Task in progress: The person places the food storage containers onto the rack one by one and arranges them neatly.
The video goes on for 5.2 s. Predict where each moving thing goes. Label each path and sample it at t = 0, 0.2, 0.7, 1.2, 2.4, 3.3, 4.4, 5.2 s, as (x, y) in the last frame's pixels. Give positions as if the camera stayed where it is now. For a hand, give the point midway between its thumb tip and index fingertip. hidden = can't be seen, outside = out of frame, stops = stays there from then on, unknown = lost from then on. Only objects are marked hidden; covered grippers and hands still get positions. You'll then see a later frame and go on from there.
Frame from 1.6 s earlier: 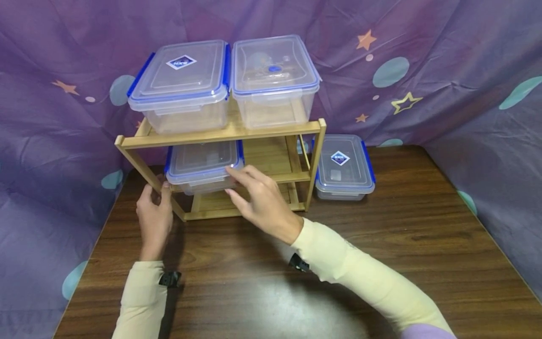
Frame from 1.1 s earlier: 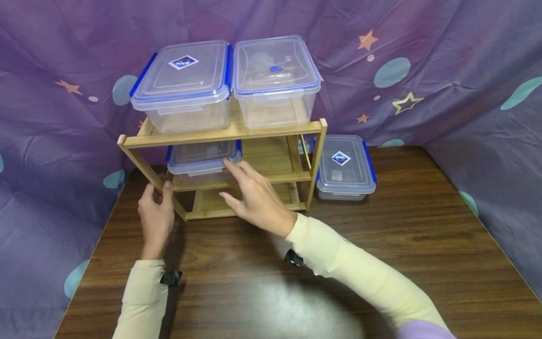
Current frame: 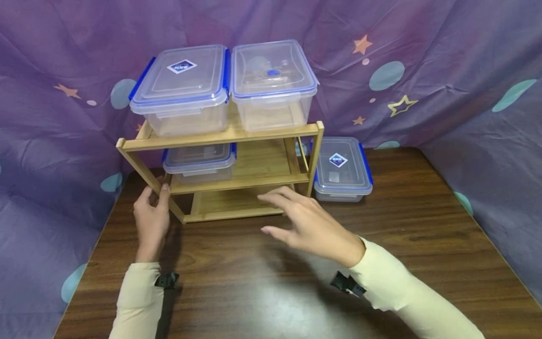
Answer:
shallow clear container with blue clips and diamond label: (341, 169) (341, 169) (341, 169) (341, 169) (338, 170) (339, 170) (362, 185) (357, 221)
right hand: (269, 212) (294, 214) (351, 192) (370, 171) (359, 164) (363, 165) (392, 185) (391, 222)

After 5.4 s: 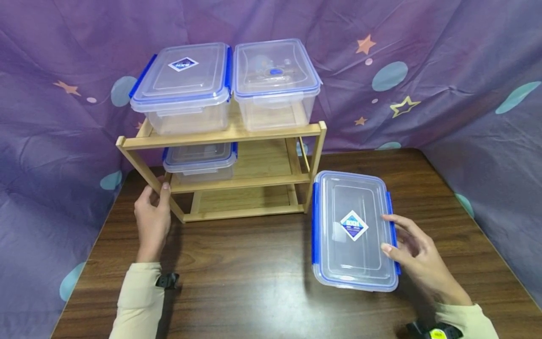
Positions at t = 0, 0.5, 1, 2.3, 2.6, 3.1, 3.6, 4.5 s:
shallow clear container with blue clips and diamond label: (354, 230) (343, 244) (318, 247) (278, 218) (277, 211) (277, 202) (277, 197) (274, 187)
right hand: (388, 230) (379, 241) (356, 240) (316, 213) (314, 207) (313, 201) (311, 195) (305, 186)

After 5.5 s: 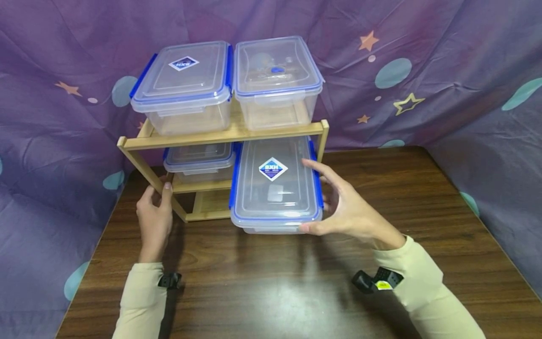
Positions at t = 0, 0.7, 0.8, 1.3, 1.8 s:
shallow clear container with blue clips and diamond label: (275, 180) (277, 170) (276, 168) (277, 162) (275, 156)

